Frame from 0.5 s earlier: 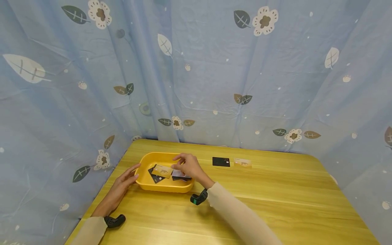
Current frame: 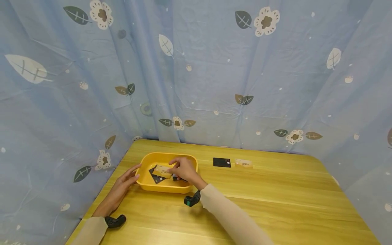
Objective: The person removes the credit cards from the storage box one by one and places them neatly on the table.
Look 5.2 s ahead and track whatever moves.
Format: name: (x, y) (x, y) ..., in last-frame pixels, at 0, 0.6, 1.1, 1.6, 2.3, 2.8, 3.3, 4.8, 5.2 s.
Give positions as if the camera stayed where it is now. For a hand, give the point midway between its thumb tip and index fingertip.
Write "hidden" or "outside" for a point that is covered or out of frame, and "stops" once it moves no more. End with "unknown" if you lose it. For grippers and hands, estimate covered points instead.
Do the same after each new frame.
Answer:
gold card: (162, 171) (162, 171) (163, 171) (162, 172) (160, 169) (161, 170) (162, 170) (178, 164) (185, 165)
right hand: (166, 168) (166, 170) (167, 172) (167, 173) (165, 172) (168, 168) (167, 166) (183, 159) (191, 160)

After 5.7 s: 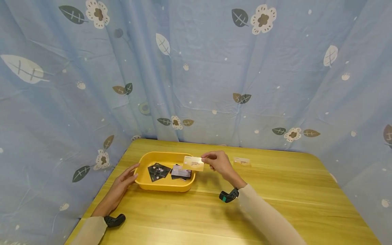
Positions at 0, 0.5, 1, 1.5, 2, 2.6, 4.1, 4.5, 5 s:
gold card: (194, 163) (203, 165) (211, 167) (218, 170) (222, 172) (222, 172) (221, 169) stops
right hand: (200, 159) (210, 161) (217, 163) (225, 166) (228, 169) (225, 170) (224, 168) (218, 163) (208, 158)

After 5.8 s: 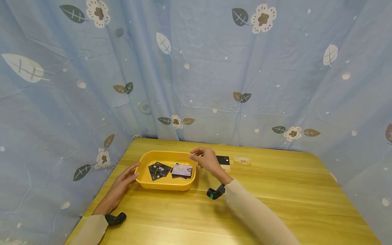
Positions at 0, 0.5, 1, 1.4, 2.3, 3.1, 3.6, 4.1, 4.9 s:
black VIP card: (162, 168) (162, 168) (162, 168) (162, 168) (161, 168) (160, 166) (160, 167) (162, 164) (171, 161)
right hand: (188, 155) (176, 158) (167, 163) (164, 167) (163, 170) (163, 171) (163, 163) (166, 160) (175, 156)

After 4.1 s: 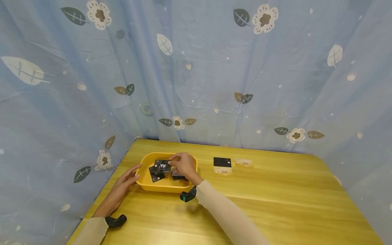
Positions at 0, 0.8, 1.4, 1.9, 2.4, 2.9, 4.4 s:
black VIP card: (162, 166) (171, 163) (181, 162) (192, 163) (204, 164) (215, 165) (245, 175)
right hand: (166, 162) (176, 158) (186, 158) (197, 158) (210, 160) (222, 161) (251, 169)

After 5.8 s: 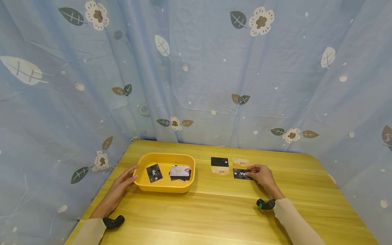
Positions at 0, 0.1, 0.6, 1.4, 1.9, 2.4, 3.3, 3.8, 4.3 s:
right hand: (245, 172) (245, 172) (246, 169) (231, 162) (216, 160) (202, 158) (180, 160) (167, 164) (160, 169)

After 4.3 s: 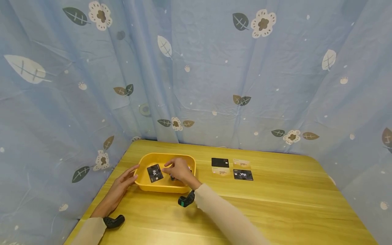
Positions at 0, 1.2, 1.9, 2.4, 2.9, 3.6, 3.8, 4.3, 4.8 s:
black VIP card: (155, 173) (155, 173) (155, 173) (153, 174) (154, 173) (157, 167) (159, 166) (164, 165) (173, 164)
right hand: (161, 169) (154, 175) (154, 174) (157, 181) (157, 169) (162, 163) (163, 161) (169, 160) (179, 160)

